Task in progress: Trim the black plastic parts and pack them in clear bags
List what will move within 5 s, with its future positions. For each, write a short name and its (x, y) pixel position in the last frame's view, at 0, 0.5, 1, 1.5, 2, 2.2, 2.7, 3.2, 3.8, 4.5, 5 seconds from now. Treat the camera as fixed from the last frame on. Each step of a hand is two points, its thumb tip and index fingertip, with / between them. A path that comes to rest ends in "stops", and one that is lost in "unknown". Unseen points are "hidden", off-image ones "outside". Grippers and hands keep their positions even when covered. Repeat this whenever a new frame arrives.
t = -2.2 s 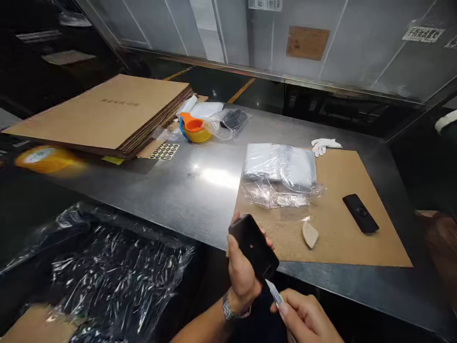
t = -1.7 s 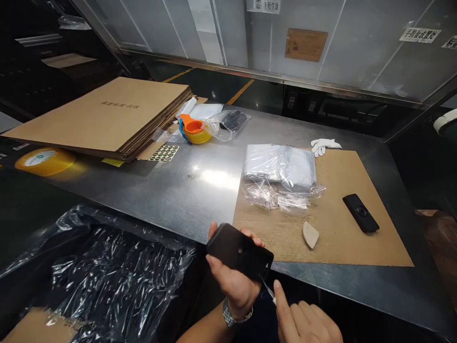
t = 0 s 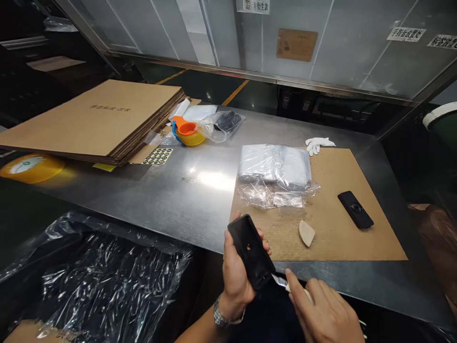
black plastic shell: (251, 251) (250, 253) (254, 253) (258, 253) (261, 254) (266, 252) (284, 267) (290, 295) (292, 301) (285, 284) (285, 292)
metal utility knife: (283, 284) (284, 285) (285, 285) (289, 286) (292, 314) (302, 304) (287, 286) (306, 261) (311, 255) (311, 262) (323, 251)
left hand: (232, 229)/(240, 213) (229, 235)/(236, 215) (239, 229)/(244, 214) (244, 227)/(250, 214) (243, 231)/(250, 213) (255, 225)/(264, 214) (278, 237)/(295, 253) (286, 252)/(301, 269) (291, 257)/(308, 281) (277, 248)/(285, 240) (284, 251)/(306, 281)
right hand: (294, 294)/(287, 270) (296, 295)/(289, 274) (301, 293)/(291, 273) (302, 292)/(296, 289) (285, 296)/(285, 325) (295, 302)/(291, 314) (276, 299)/(294, 300) (295, 264)/(291, 249) (302, 254)/(316, 269) (294, 269)/(296, 259) (306, 243)/(303, 253)

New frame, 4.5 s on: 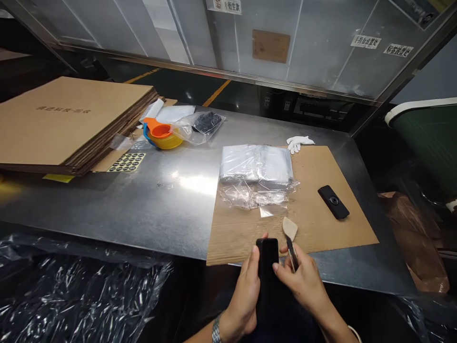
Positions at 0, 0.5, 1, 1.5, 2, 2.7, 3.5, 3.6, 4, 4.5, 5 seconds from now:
black plastic shell: (268, 281) (268, 288) (269, 289) (274, 261) (264, 267) (271, 275) (272, 277) (273, 277) (274, 278) (273, 278) (274, 287)
metal utility knife: (292, 255) (302, 244) (297, 249) (316, 261) (296, 286) (275, 264) (278, 263) (276, 263) (276, 262) (282, 253) (298, 237)
left hand: (258, 246)/(268, 238) (267, 248)/(287, 274) (269, 249)/(290, 272) (255, 239)/(271, 245) (257, 254)/(258, 233) (263, 265)/(254, 247) (265, 266)/(255, 249) (266, 268)/(256, 250) (267, 267)/(256, 250) (266, 265)/(257, 250) (271, 276)/(265, 255)
right hand: (276, 264)/(278, 255) (286, 238)/(285, 248) (284, 239)/(279, 252) (296, 265)/(295, 254) (301, 297)/(284, 261) (287, 274)/(280, 266) (289, 270)/(281, 260) (287, 271)/(279, 261) (286, 271)/(280, 259) (290, 260)/(282, 269) (286, 231)/(286, 242)

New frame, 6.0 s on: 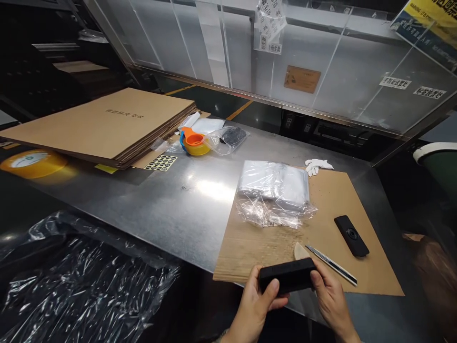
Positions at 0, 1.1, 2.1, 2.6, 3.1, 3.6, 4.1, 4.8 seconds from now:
black plastic shell: (288, 276) (274, 266) stops
small clear plastic bag: hidden hidden (271, 243) (281, 247) (279, 248) (276, 274) (265, 263) (244, 243)
left hand: (278, 275)/(275, 271) (282, 273)/(286, 286) (261, 233)/(265, 233) (260, 247)/(263, 242) (260, 251)/(263, 244) (279, 286)/(272, 278) (259, 266)/(261, 250) (237, 258)/(244, 250)
right hand: (309, 273)/(301, 260) (289, 221)/(291, 226) (299, 275)/(290, 246) (306, 280)/(285, 254) (292, 268)/(284, 265) (277, 281)/(280, 288) (269, 270)/(266, 277) (287, 270)/(287, 279)

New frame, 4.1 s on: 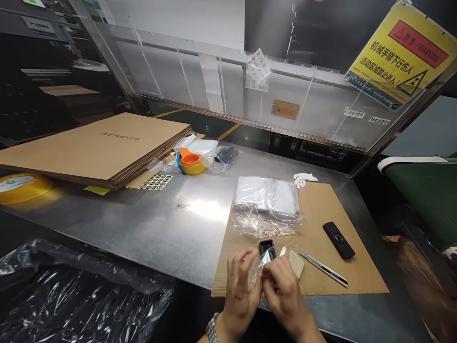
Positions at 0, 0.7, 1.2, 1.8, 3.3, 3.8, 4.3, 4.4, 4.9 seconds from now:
black plastic shell: (268, 253) (271, 269) (264, 302) (250, 284) hidden hidden hidden hidden hidden
black plastic shell: (338, 240) (338, 240) (338, 240) (338, 240) hidden (338, 240) (268, 281) (262, 281) (258, 303)
small clear plastic bag: (263, 267) (242, 254) (250, 256) (250, 278) hidden hidden hidden hidden hidden
left hand: (258, 270)/(259, 255) (236, 269)/(242, 261) (243, 276)/(250, 270) (249, 301)/(258, 296) unknown
right hand: (267, 273)/(265, 280) (284, 277)/(284, 287) (276, 302)/(274, 318) (267, 286)/(263, 281) unknown

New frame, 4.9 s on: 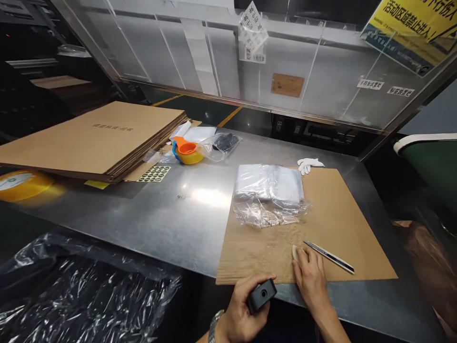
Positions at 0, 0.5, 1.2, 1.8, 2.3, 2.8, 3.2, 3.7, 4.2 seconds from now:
black plastic shell: (261, 295) (264, 326) (261, 314) (259, 304) (261, 317) (261, 330) (257, 303) (252, 296) (247, 288)
beige buffing pad: (295, 253) (287, 313) (276, 335) (279, 314) (295, 308) (272, 287) (263, 309) (258, 310) (275, 325)
left hand: (267, 302)/(274, 280) (277, 335)/(281, 327) outside (249, 259)/(268, 252) (252, 263)/(282, 271) (251, 275)/(283, 275) (245, 262)/(266, 256) (253, 255)/(264, 250) (243, 255)/(254, 258)
right hand: (297, 260)/(295, 249) (283, 333)/(268, 300) outside/(264, 314) (280, 335)/(276, 298) (300, 317)/(293, 287) (278, 301)/(267, 274) (262, 326)/(251, 302) (261, 332)/(252, 303) (282, 331)/(273, 312)

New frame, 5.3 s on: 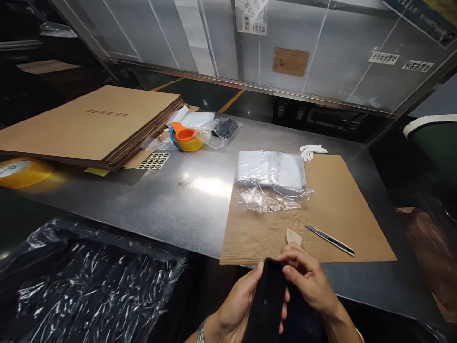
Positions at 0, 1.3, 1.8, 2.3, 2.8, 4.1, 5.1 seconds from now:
black plastic shell: (268, 301) (262, 276) (253, 264) (248, 260) stops
metal utility knife: (331, 240) (321, 240) (298, 287) hidden hidden (267, 312) (267, 312)
left hand: (265, 260)/(290, 295) (254, 241)/(277, 258) (241, 235)/(262, 242) (231, 235)/(257, 238) (230, 237)/(249, 228) (230, 246)/(242, 227) (228, 249)/(243, 228)
right hand: (285, 269)/(278, 264) (323, 242)/(323, 240) (298, 293)/(293, 287) unknown

